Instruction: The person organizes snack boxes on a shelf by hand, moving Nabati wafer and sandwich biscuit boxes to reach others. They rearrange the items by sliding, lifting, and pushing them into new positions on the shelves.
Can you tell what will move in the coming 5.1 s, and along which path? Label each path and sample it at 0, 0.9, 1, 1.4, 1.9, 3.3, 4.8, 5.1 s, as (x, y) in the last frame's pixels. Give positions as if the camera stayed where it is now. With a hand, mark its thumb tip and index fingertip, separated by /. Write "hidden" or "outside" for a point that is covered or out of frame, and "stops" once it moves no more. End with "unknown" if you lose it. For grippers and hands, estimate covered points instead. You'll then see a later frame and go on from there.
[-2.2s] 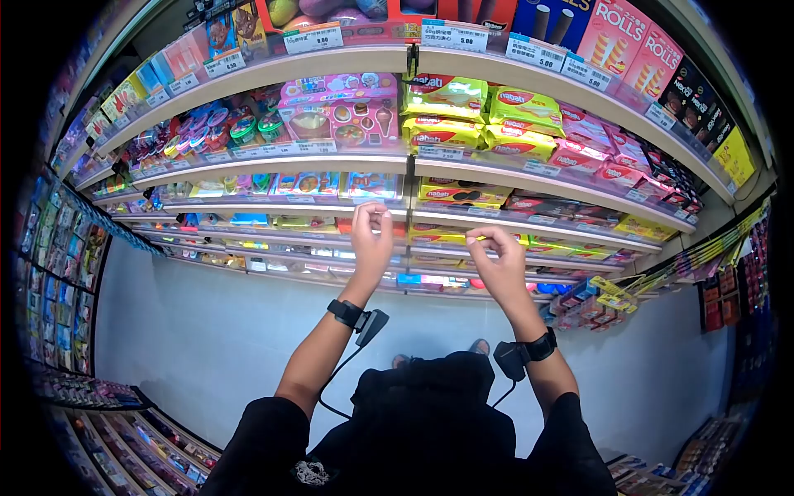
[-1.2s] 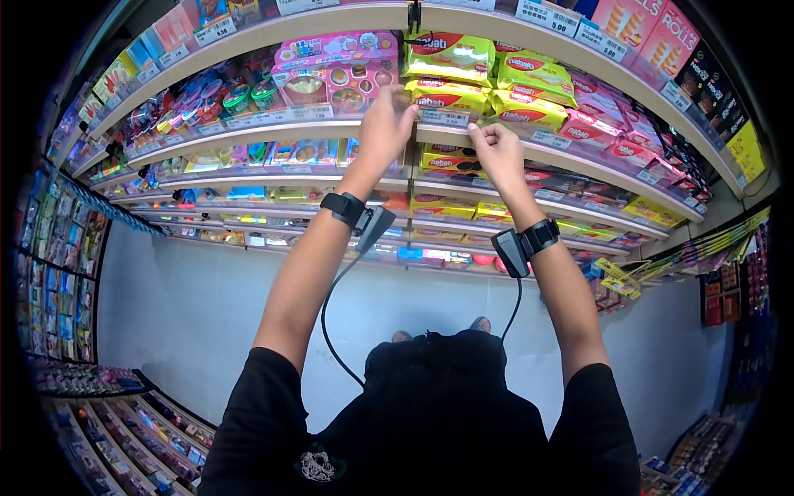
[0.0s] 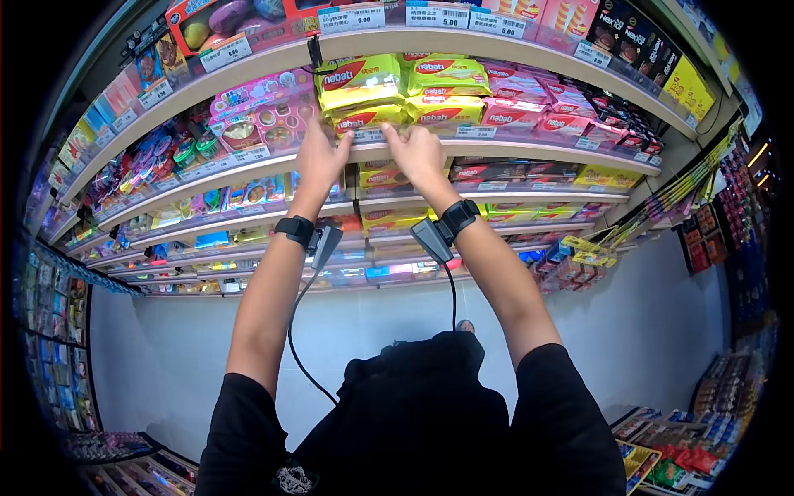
left hand: (353, 132)/(324, 122) (342, 107)/(318, 101) (342, 108)/(321, 102) (337, 104)/(321, 95) (341, 101)/(327, 89) (341, 104)/(327, 86) (472, 137)/(476, 124) (477, 132)/(478, 125)
right hand: (385, 128)/(403, 147) (384, 93)/(413, 74) (382, 93)/(408, 72) (385, 91)/(399, 69) (400, 87)/(406, 72) (389, 98)/(406, 80) (496, 129)/(496, 125) (485, 128)/(487, 124)

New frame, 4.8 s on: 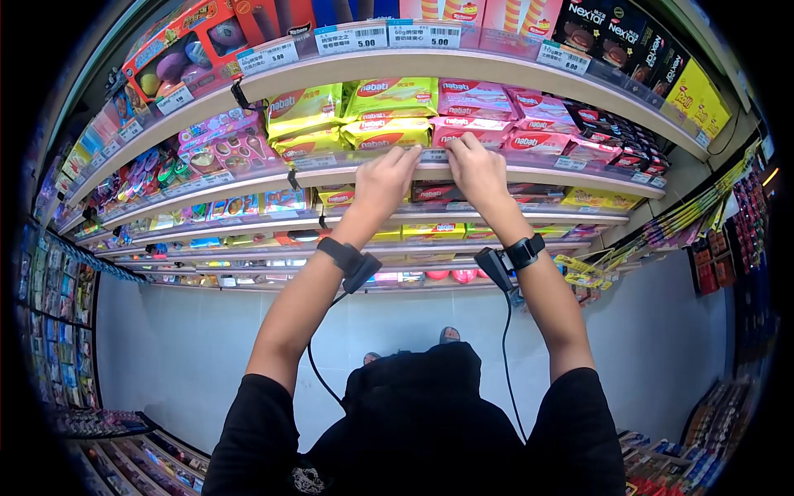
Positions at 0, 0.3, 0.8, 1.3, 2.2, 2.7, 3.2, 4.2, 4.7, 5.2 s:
white price tag: (433, 155) (428, 156) (427, 155) (419, 155) (420, 154) (428, 154) (428, 154) (429, 155) (451, 155) (467, 156)
left hand: (415, 163)/(419, 149) (424, 156)/(424, 149) (420, 153)/(419, 147) (403, 155)/(403, 151) (405, 152)/(402, 151) (405, 150)/(402, 149) (404, 155)/(403, 150) (406, 153)/(405, 149) (428, 153)/(427, 148) (452, 152)/(451, 146)
right hand: (448, 152)/(449, 147) (436, 151)/(439, 146) (445, 151)/(443, 144) (440, 149)/(438, 144) (442, 154)/(440, 148) (452, 153)/(456, 150) (453, 153)/(457, 149) (451, 154)/(457, 148) (481, 154)/(481, 150) (489, 156)/(491, 150)

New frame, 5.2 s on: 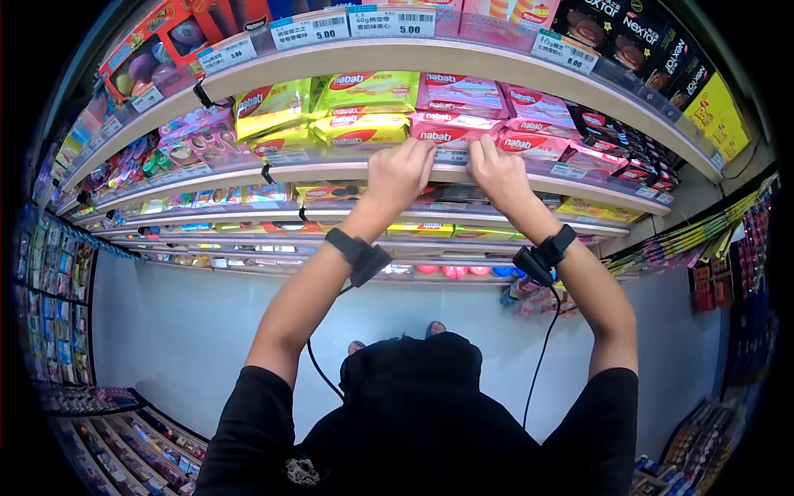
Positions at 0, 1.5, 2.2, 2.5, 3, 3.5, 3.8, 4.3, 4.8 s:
yellow Nabati wafer pack: hidden (337, 293) (316, 297) (262, 289) (275, 206) (317, 131) (308, 132) (317, 126) (323, 117)
white price tag: (452, 156) hidden hidden hidden (431, 153) stops
left hand: (431, 153)/(429, 146) (328, 302)/(327, 302) (308, 305)/(309, 306) (249, 287)/(251, 273) (270, 211)/(258, 173) (303, 142)/(274, 100) (277, 137)/(266, 108) (290, 125)/(277, 101) (295, 114)/(280, 91)
right hand: (475, 158)/(478, 152) (352, 295)/(357, 296) (328, 297)/(331, 299) (286, 285)/(282, 287) (318, 197)/(308, 198) (341, 136)/(357, 114) (406, 102)/(429, 94) (371, 95)/(394, 91) (381, 87)/(388, 81)

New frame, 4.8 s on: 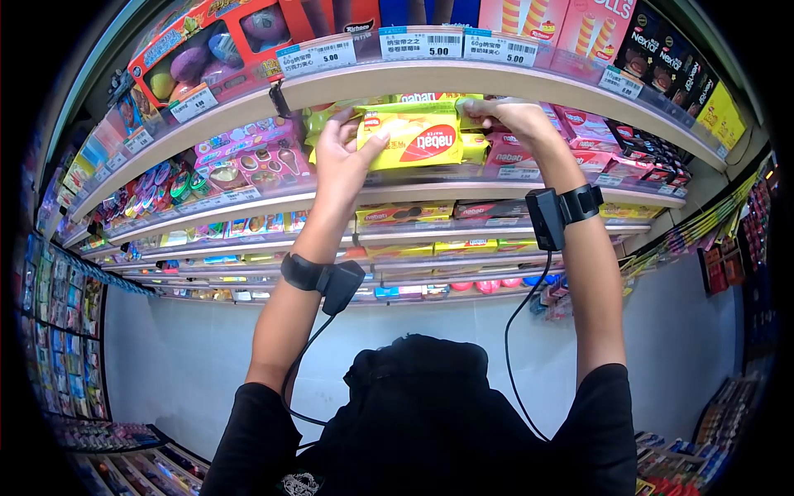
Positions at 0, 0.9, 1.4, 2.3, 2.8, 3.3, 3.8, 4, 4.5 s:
yellow Nabati wafer pack: (409, 136) (435, 115) (438, 118) (446, 118) (459, 117) (490, 146) (444, 119) (425, 113) (434, 113)
left hand: (387, 131)/(356, 108) (418, 108)/(397, 87) (433, 118)/(401, 98) (429, 131)/(402, 95) (438, 123)/(417, 95) (456, 140)/(438, 97) (434, 142)/(417, 113) (408, 130)/(391, 111) (406, 124)/(385, 106)
right hand: (463, 108)/(465, 103) (472, 82)/(474, 97) (473, 95)/(482, 97) (460, 127)/(486, 108) (484, 116)/(499, 91) (529, 149)/(544, 138) (447, 141)/(461, 78) (470, 137)/(474, 91) (487, 131)/(482, 100)

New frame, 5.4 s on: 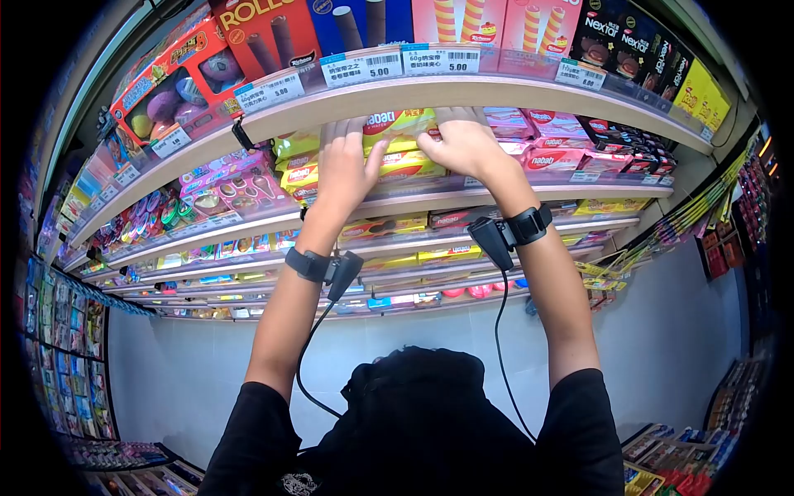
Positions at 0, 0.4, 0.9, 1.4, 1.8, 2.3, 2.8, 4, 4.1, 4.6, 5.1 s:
white price tag: (482, 180) (482, 180) (482, 180) (482, 180) (482, 180) (482, 180) (478, 179) (509, 179) stops
left hand: (382, 141)/(364, 118) (387, 143)/(363, 122) (417, 161)/(412, 124) (522, 151)/(511, 109) (522, 151)/(514, 117) (500, 153)/(500, 143) (470, 178)/(468, 176) (512, 176)/(513, 172) (512, 177)/(514, 173) (516, 178)/(519, 174) (578, 186)/(580, 176)
right hand: (422, 132)/(434, 99) (418, 134)/(437, 113) (470, 151)/(479, 127) (562, 144)/(558, 124) (563, 140)/(556, 126) (521, 182)/(525, 177) (511, 175)/(515, 173) (540, 176)/(546, 174) (539, 176)/(544, 174) (541, 180)/(548, 178) (607, 200)/(611, 202)

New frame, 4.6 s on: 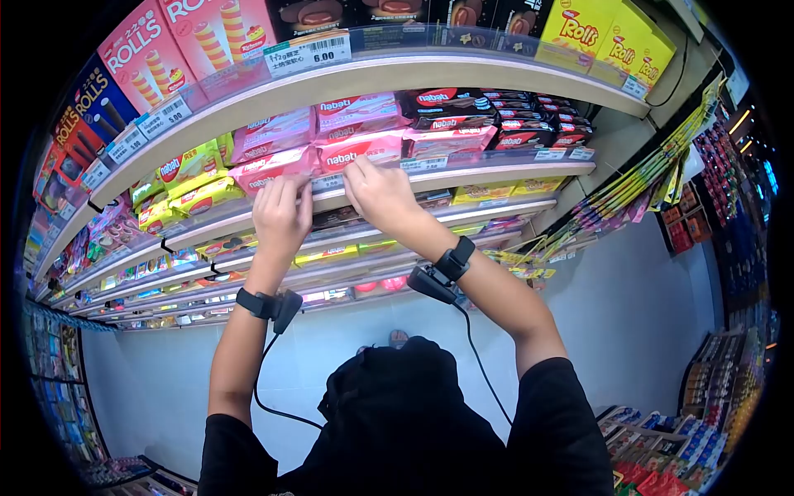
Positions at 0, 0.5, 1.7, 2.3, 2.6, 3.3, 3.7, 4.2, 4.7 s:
white price tag: (424, 162) (424, 162) (424, 162) (423, 165) (426, 164) (445, 162) (464, 160) (462, 160) (475, 159)
left hand: (305, 188)/(303, 184) (394, 180)/(393, 169) (410, 163)/(409, 157) (404, 159)/(403, 158) (408, 158)/(408, 156) (423, 160)/(421, 159) (454, 159)/(454, 152) (445, 158)/(447, 153) (462, 157)/(467, 151)
right hand: (347, 182)/(354, 178) (458, 190)/(466, 191) (478, 169)/(476, 162) (450, 161)/(452, 156) (454, 161)/(457, 157) (473, 163)/(475, 158) (485, 163)/(488, 158) (486, 157)/(488, 154) (495, 160)/(494, 151)

